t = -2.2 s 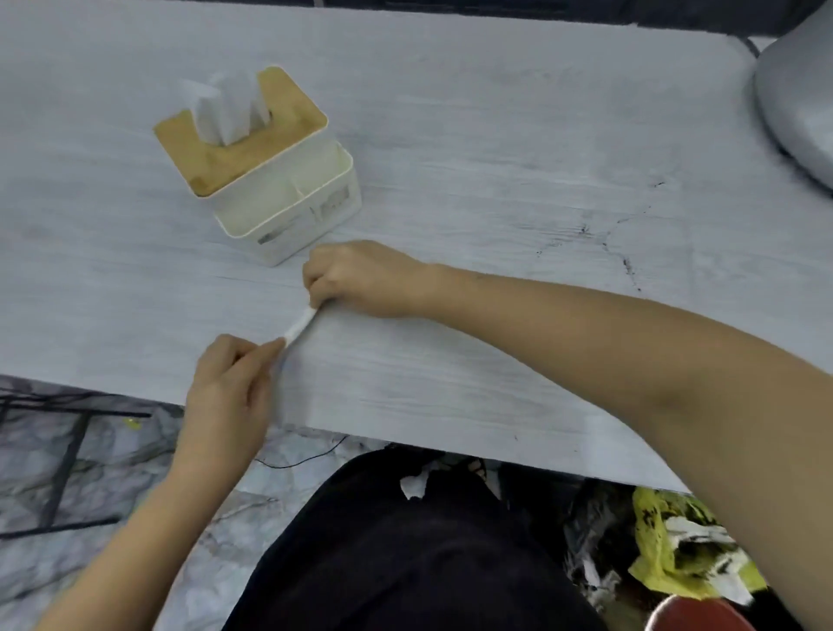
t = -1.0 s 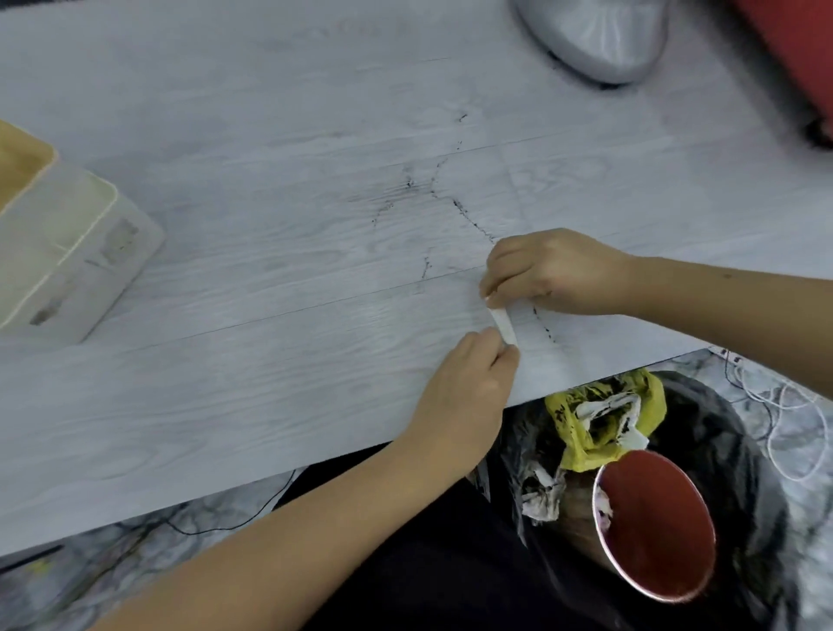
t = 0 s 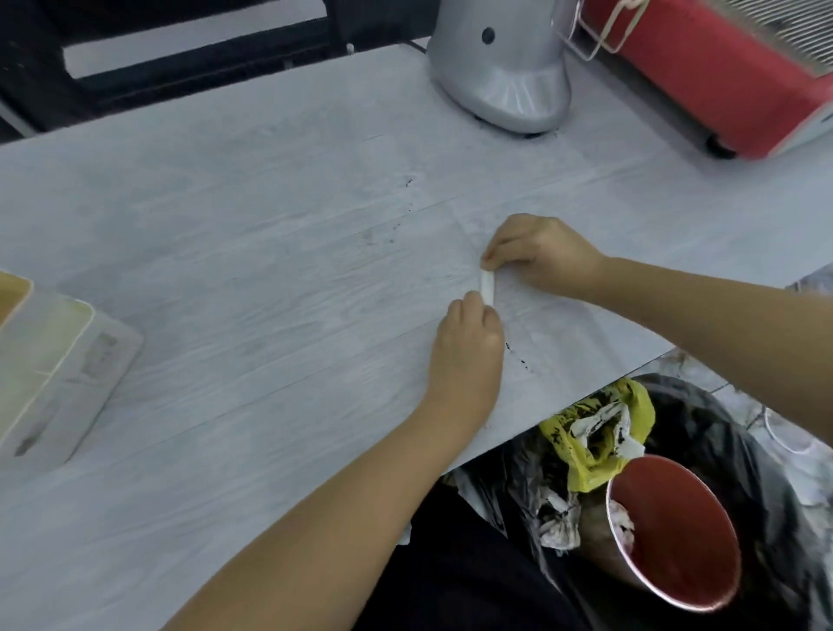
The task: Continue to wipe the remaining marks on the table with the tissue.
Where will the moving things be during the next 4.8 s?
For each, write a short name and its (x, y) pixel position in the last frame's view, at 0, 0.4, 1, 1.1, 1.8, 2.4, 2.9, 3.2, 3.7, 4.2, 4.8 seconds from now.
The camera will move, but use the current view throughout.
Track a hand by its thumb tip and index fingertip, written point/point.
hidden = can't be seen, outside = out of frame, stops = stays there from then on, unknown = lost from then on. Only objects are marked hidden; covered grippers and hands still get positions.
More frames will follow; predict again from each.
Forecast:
folded white tissue: (487, 286) (389, 240) (435, 214) (476, 218) (368, 176) (503, 247) (472, 291) (457, 314) (626, 366) (485, 367) (546, 358)
left hand: (463, 353)/(479, 335) (366, 282)/(380, 271) (423, 273)/(435, 255) (454, 267)/(473, 257) (354, 209)/(359, 206) (457, 263)/(478, 248) (430, 331)/(450, 308) (430, 365)/(445, 333) (572, 408)/(603, 391) (442, 424)/(467, 390) (526, 411)/(548, 391)
right hand: (504, 255)/(490, 262) (424, 196)/(397, 215) (447, 190)/(433, 196) (500, 200)/(482, 198) (391, 154)/(375, 159) (536, 241)/(527, 238) (523, 261)/(491, 270) (478, 281)/(462, 289) (666, 335)/(635, 340) (522, 323)/(494, 336) (544, 327)/(536, 333)

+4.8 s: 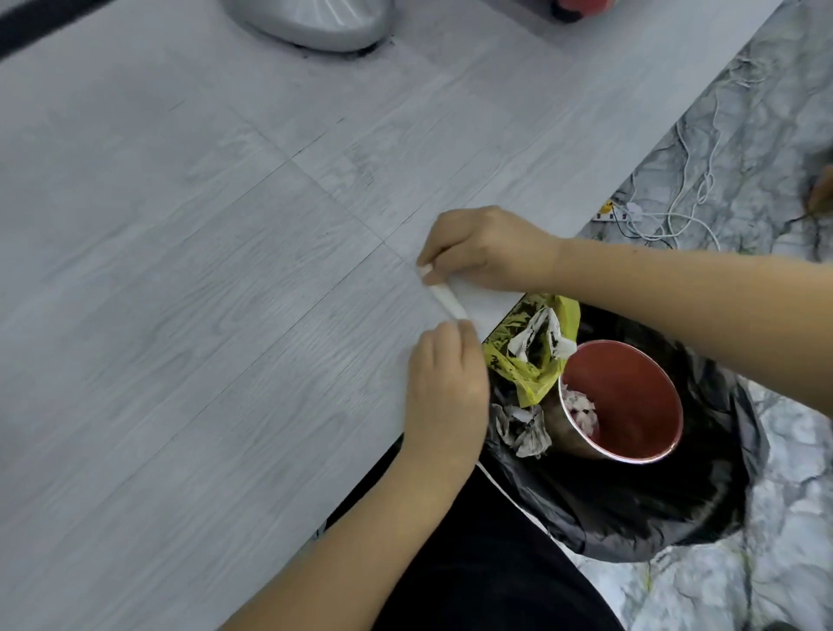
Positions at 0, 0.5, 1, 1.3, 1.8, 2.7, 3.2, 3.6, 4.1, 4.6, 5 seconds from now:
folded white tissue: (448, 299) (387, 254) (423, 231) (511, 221) (510, 261) (472, 262) (472, 239) (547, 210) (531, 266) (534, 257) (409, 198)
left hand: (444, 360)/(461, 331) (363, 308)/(372, 280) (415, 288)/(416, 257) (458, 279)/(484, 245) (462, 299)/(478, 276) (420, 305)/(445, 278) (462, 304)/(470, 272) (505, 276)/(533, 251) (488, 321)/(505, 287) (492, 321)/(517, 283) (379, 256)/(390, 220)
right hand: (434, 267)/(430, 276) (416, 200)/(392, 226) (420, 193)/(422, 202) (537, 180)/(527, 198) (563, 225)/(532, 235) (531, 223)/(498, 237) (481, 195)/(470, 209) (565, 177)/(552, 187) (575, 216)/(547, 235) (568, 209)/(548, 227) (455, 150)/(424, 167)

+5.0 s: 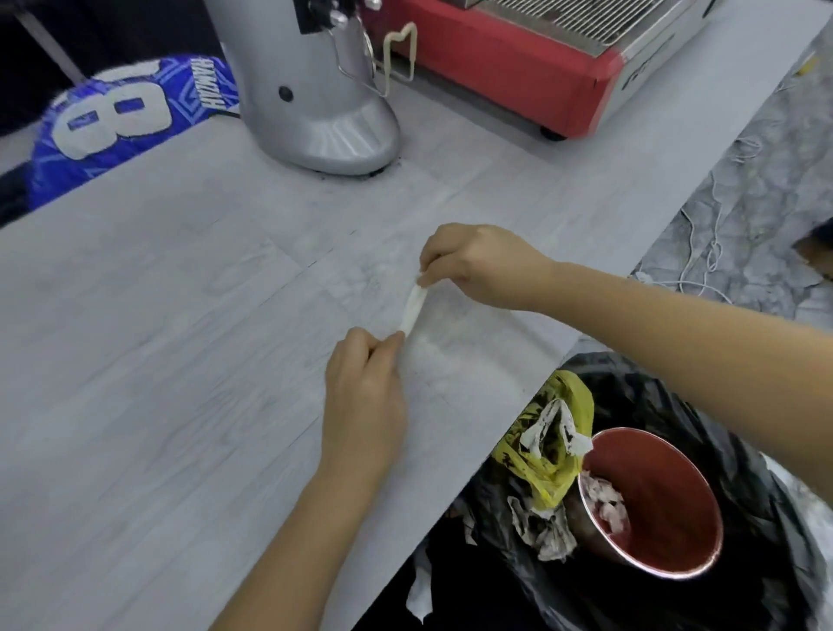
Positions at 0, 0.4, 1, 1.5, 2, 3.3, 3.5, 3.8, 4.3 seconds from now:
folded white tissue: (413, 310) (265, 289) (380, 248) (339, 281) (364, 331) (508, 357) (589, 413) hidden hidden
left hand: (383, 366)/(394, 332) (251, 343)/(260, 322) (353, 295)/(363, 268) (314, 334)/(324, 302) (349, 392)/(354, 359) (456, 416)/(485, 379) (542, 432)/(564, 422) (556, 468)/(570, 457) (524, 489)/(534, 475)
right hand: (455, 264)/(427, 280) (294, 260)/(277, 267) (394, 223)/(393, 227) (375, 240)/(352, 254) (375, 289)/(369, 303) (540, 326)/(523, 329) (638, 409)/(614, 403) (599, 446)/(592, 440) (583, 475)/(561, 461)

